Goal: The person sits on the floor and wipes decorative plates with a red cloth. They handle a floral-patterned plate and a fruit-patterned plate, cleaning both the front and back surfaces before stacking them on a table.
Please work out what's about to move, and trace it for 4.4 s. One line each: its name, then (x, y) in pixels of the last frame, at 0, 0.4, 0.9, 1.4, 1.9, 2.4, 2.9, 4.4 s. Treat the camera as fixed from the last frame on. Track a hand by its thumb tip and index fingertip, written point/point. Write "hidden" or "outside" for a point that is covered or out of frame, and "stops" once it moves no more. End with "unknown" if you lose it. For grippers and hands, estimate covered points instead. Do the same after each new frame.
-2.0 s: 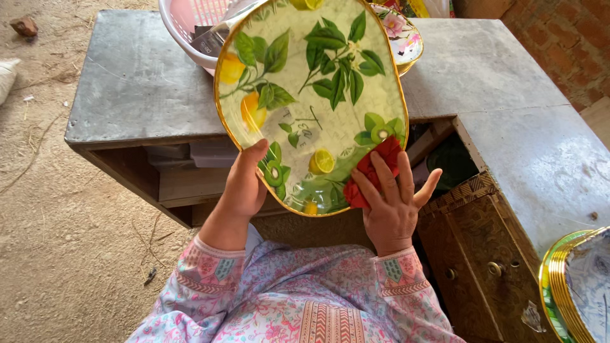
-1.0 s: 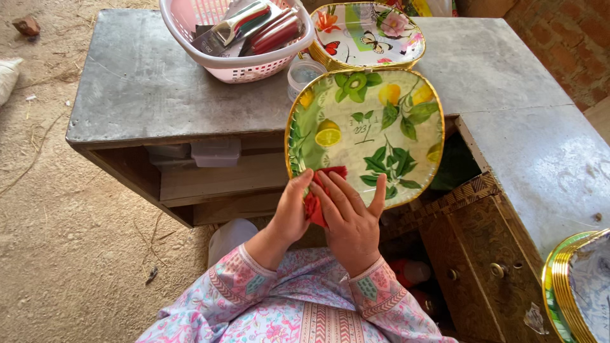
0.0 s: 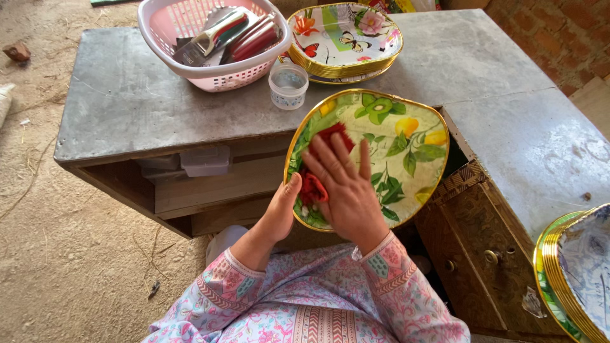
lemon and kiwi patterned plate with gold rim: (366, 158) (370, 165) (351, 150) (333, 141) (304, 126) (324, 131) (291, 118) (327, 146)
red cloth: (322, 164) (318, 160) (352, 127) (340, 162) (308, 198) (285, 208) (349, 184) (365, 190)
left hand: (294, 172)/(320, 163) (293, 175)/(319, 161) (285, 169)/(308, 156) (279, 167)/(298, 151) (220, 154)/(249, 136) (252, 163)/(274, 147) (210, 165)/(234, 140) (250, 175)/(278, 155)
right hand: (314, 193)/(307, 148) (308, 186)/(315, 134) (344, 152)/(344, 105) (328, 187)/(343, 139) (305, 210)/(297, 181) (282, 219)/(279, 189) (343, 189)/(337, 177) (357, 192)/(354, 179)

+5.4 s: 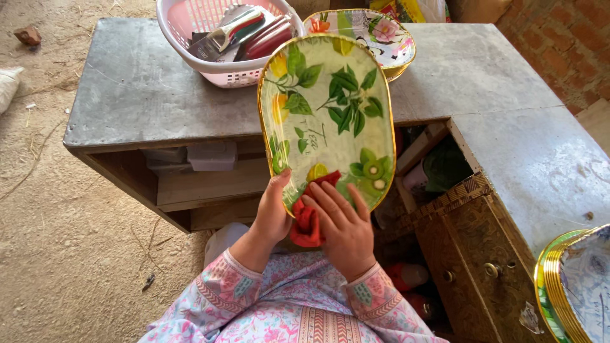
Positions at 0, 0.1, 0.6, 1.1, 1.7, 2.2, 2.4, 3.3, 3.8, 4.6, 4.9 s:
lemon and kiwi patterned plate with gold rim: (326, 124) (319, 122) (358, 140) (357, 159) (310, 119) (349, 133) (338, 142) (306, 125) (346, 163) (362, 183) (353, 175)
red cloth: (311, 212) (309, 212) (325, 200) (377, 154) (303, 210) (315, 214) (326, 209) (356, 206) (459, 202) (345, 194) (394, 180)
left hand: (286, 172)/(308, 162) (278, 170)/(300, 160) (305, 181)/(322, 161) (301, 195)/(313, 186) (266, 161)/(285, 154) (287, 188)/(299, 178) (267, 172)/(281, 165) (253, 166)/(252, 153) (240, 150)/(251, 111) (294, 171)/(314, 173) (276, 167)/(304, 163)
right hand: (315, 215)/(306, 192) (305, 232)/(306, 196) (329, 223)/(315, 174) (379, 166)/(379, 116) (304, 219)/(288, 196) (315, 215)/(303, 192) (326, 214)/(308, 197) (351, 205)/(341, 186) (439, 199)/(436, 186) (320, 210)/(322, 176) (400, 180)/(422, 147)

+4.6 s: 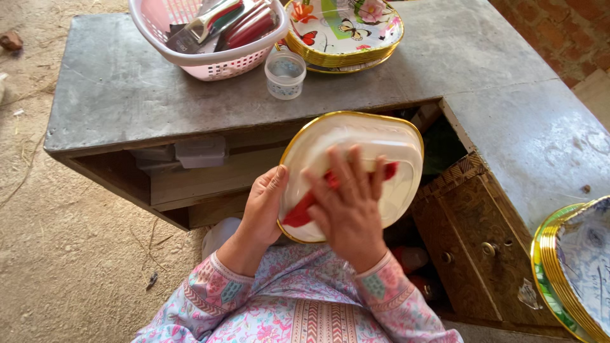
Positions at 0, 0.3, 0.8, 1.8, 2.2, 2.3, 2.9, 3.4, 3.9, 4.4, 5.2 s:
lemon and kiwi patterned plate with gold rim: (351, 175) (342, 168) (352, 182) (348, 212) (329, 202) (324, 188) (351, 214) (329, 203) (313, 146) (266, 103) (303, 149)
red cloth: (334, 189) (383, 171) (346, 170) (354, 197) (375, 172) (396, 169) (331, 193) (380, 180) (393, 164) (349, 155) (283, 160)
left hand: (280, 168)/(302, 169) (262, 165)/(291, 159) (294, 207)/(311, 192) (299, 214)/(300, 227) (256, 200)/(285, 194) (239, 188)/(267, 180) (287, 205)/(288, 216) (280, 200)/(271, 208) (218, 176)/(246, 160) (180, 131)/(209, 109) (216, 184)/(253, 167)
right hand: (309, 206)/(309, 171) (388, 170)/(409, 135) (306, 184)/(292, 155) (305, 212)/(304, 189) (385, 170)/(375, 148) (398, 166)/(387, 148) (287, 210)/(280, 182) (396, 175)/(387, 148) (398, 161)/(406, 134) (359, 164)/(379, 118) (269, 185)/(286, 133)

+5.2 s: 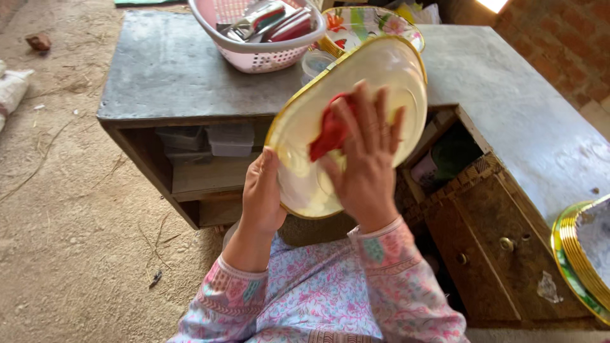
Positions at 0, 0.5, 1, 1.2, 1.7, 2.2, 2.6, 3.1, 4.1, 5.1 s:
lemon and kiwi patterned plate with gold rim: (345, 126) (327, 122) (376, 160) (377, 166) (320, 114) (349, 115) (371, 112) (333, 88) (310, 138) (317, 139)
red cloth: (334, 129) (320, 178) (374, 146) (442, 125) (317, 177) (397, 157) (467, 138) (363, 159) (335, 171) (332, 171)
left hand: (267, 150)/(296, 142) (236, 152)/(276, 128) (296, 195)/(313, 190) (298, 192)/(320, 188) (232, 151)/(271, 128) (249, 156)/(282, 133) (255, 155)/(291, 131) (254, 147)/(282, 126) (270, 162)/(272, 141) (274, 167)/(276, 148)
right hand: (317, 152)/(341, 104) (297, 205)/(303, 161) (363, 165)/(369, 127) (434, 142)/(458, 101) (293, 204)/(296, 167) (399, 168)/(410, 138) (444, 151)/(479, 115) (353, 173)/(368, 144) (331, 190)/(337, 147) (324, 179)/(329, 143)

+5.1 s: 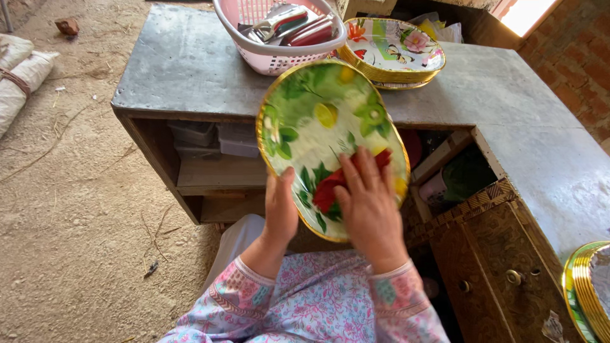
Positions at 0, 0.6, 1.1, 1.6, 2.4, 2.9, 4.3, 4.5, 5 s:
lemon and kiwi patterned plate with gold rim: (332, 148) (306, 123) (338, 142) (350, 148) (349, 140) (344, 119) (335, 147) (323, 141) (311, 131)
red cloth: (345, 181) (362, 189) (331, 206) (330, 214) (318, 210) (361, 196) (309, 208) (376, 199) (334, 207)
left hand: (287, 172)/(290, 154) (261, 151)/(270, 134) (272, 168)/(284, 162) (323, 196)/(338, 180) (304, 186)/(324, 181) (282, 174)/(305, 165) (243, 155)/(283, 143) (238, 154)/(271, 139) (271, 166)/(299, 166)
right hand: (336, 188)/(344, 153) (349, 199)/(339, 183) (329, 217)/(313, 197) (335, 214)/(326, 188) (323, 220)/(311, 195) (358, 204)/(348, 190) (310, 226)/(296, 196) (366, 199)/(357, 186) (332, 217)/(320, 201)

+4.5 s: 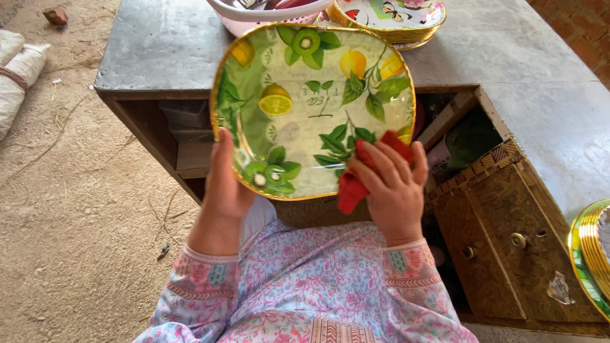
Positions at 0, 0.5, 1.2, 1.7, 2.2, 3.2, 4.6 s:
lemon and kiwi patterned plate with gold rim: (313, 111) (301, 102) (346, 113) (356, 125) (343, 128) (350, 133) (340, 122)
red cloth: (372, 170) (329, 181) (329, 190) (327, 184) (394, 168) (407, 170) (366, 207)
left hand: (222, 130)/(257, 113) (261, 142)/(292, 140) (262, 143)/(297, 139) (302, 165)/(327, 157) (268, 154)/(303, 142) (293, 156)/(320, 150) (259, 147)/(305, 131)
right hand: (361, 171)/(351, 157) (327, 191)/(314, 175) (329, 198)/(314, 181) (331, 192)/(321, 170) (371, 184)/(393, 151) (378, 184)/(392, 152) (364, 209)/(356, 196)

